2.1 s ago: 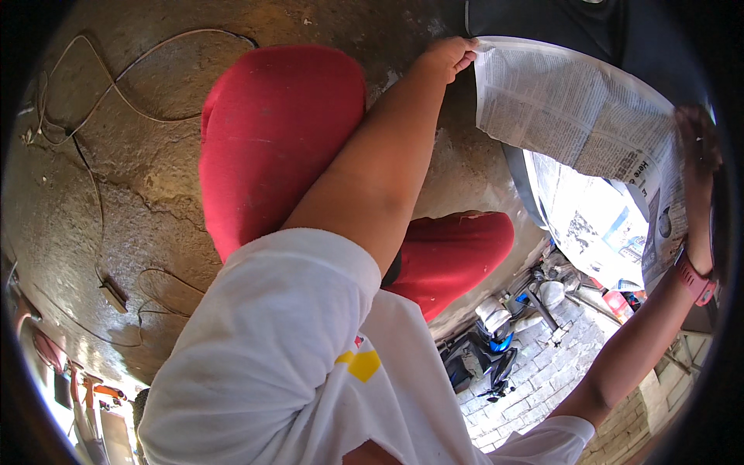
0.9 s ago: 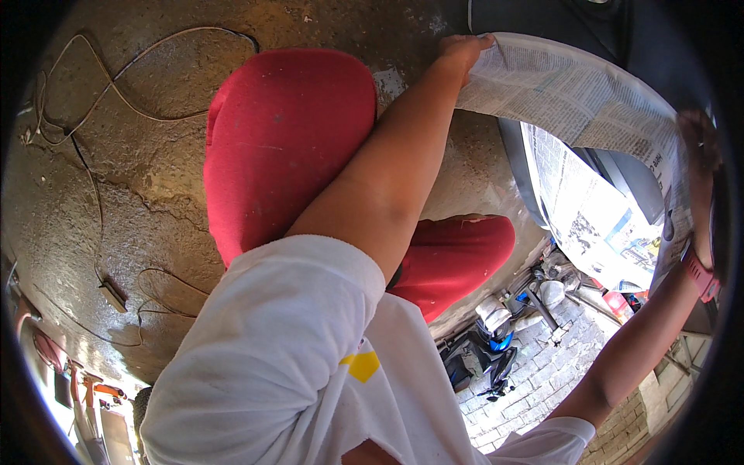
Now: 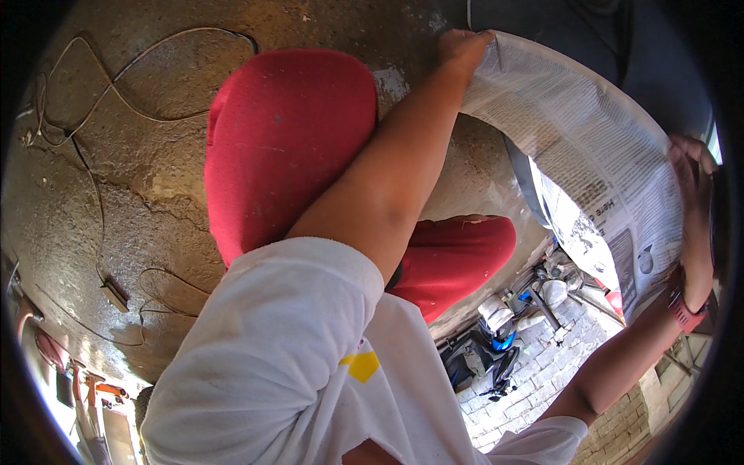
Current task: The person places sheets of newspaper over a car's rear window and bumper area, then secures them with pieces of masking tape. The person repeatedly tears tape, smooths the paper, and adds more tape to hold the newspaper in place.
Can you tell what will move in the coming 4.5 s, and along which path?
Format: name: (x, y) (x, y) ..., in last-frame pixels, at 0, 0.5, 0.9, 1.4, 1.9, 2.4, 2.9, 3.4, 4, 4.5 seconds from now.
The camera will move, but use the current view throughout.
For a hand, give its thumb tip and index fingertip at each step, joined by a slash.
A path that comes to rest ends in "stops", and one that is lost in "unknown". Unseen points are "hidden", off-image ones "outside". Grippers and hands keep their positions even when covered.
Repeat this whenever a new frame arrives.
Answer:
folded newspaper sheet: (593, 145) (599, 137) (601, 130) (574, 146) (558, 155) (546, 158) (549, 147) (551, 150) (547, 160) (550, 159)
roll of masking tape: hidden hidden hidden hidden (667, 208) (651, 216) (638, 213) (625, 211) (613, 226) (610, 227)
left hand: (492, 33)/(483, 40) (497, 37)/(488, 38) (496, 37)/(488, 40) (499, 35)/(488, 41) (496, 34)/(485, 37) (511, 43)/(492, 37) (505, 46)/(500, 34) (514, 64)/(515, 46) (503, 55)/(507, 42) (510, 71)/(513, 51)
right hand: (678, 161)/(677, 136) (682, 148)/(682, 134) (687, 147)/(685, 128) (670, 171)/(669, 159) (645, 197)/(649, 187) (630, 211)/(633, 200) (620, 215)/(621, 197) (613, 223)/(617, 202) (613, 217)/(623, 207) (610, 216)/(622, 207)

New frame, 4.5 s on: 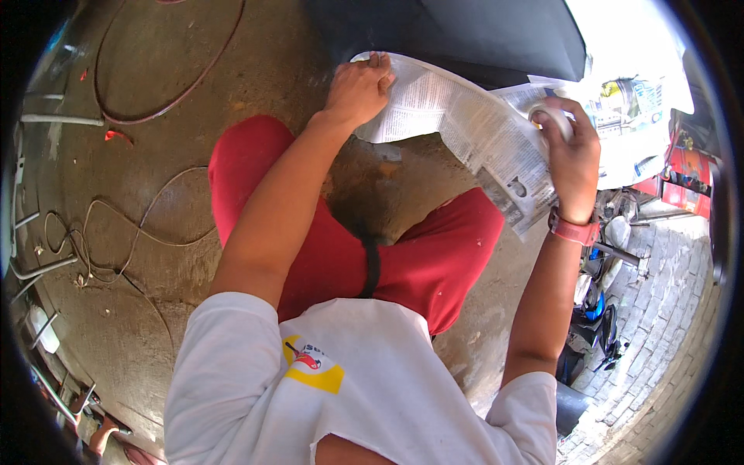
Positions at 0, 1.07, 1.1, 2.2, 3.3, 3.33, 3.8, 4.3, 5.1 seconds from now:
folded newspaper sheet: (459, 116) (429, 118) (434, 120) (468, 111) (470, 108) (471, 108) (475, 109) (453, 90) (430, 112)
roll of masking tape: (551, 124) (514, 179) (527, 180) (612, 115) (617, 111) (617, 110) (640, 149) (395, 181) (338, 187)
left hand: (389, 76)/(385, 59) (388, 86)/(390, 64) (388, 86)/(390, 64) (435, 96)/(453, 71) (464, 112)/(494, 89) (465, 113)/(497, 91) (483, 116)/(506, 92) (505, 105)/(528, 75) (333, 98)/(315, 73)
right hand: (541, 115)/(548, 97) (484, 181)/(495, 177) (503, 182)/(512, 181) (574, 114)/(582, 108) (562, 95)/(579, 102) (561, 94)/(578, 101) (589, 110)/(606, 110) (370, 182)/(375, 167) (311, 170)/(318, 162)

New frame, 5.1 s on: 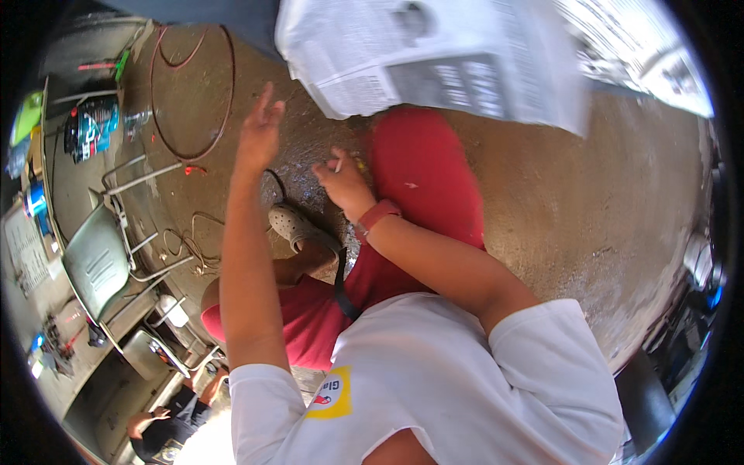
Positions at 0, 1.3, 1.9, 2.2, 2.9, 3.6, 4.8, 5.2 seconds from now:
folded newspaper sheet: (418, 52) (335, 63) (311, 8) outside outside outside outside outside
roll of masking tape: (352, 167) hidden (343, 129) (325, 94) (346, 77) (338, 97) (329, 87) (360, 93)
left hand: (281, 103)/(267, 85) (322, 105)/(333, 95) (295, 88)/(332, 70) (348, 72)/(373, 72) (312, 62)/(355, 53) (308, 69)/(335, 65) (325, 67)/(348, 71) (312, 71)/(319, 50)
right hand: (309, 164)/(330, 147) (344, 84)/(351, 75) (315, 117)/(347, 108) (315, 86)/(329, 80) (300, 55)/(314, 47) (306, 75)/(319, 78) (295, 70)/(305, 73) (330, 70)/(339, 67)

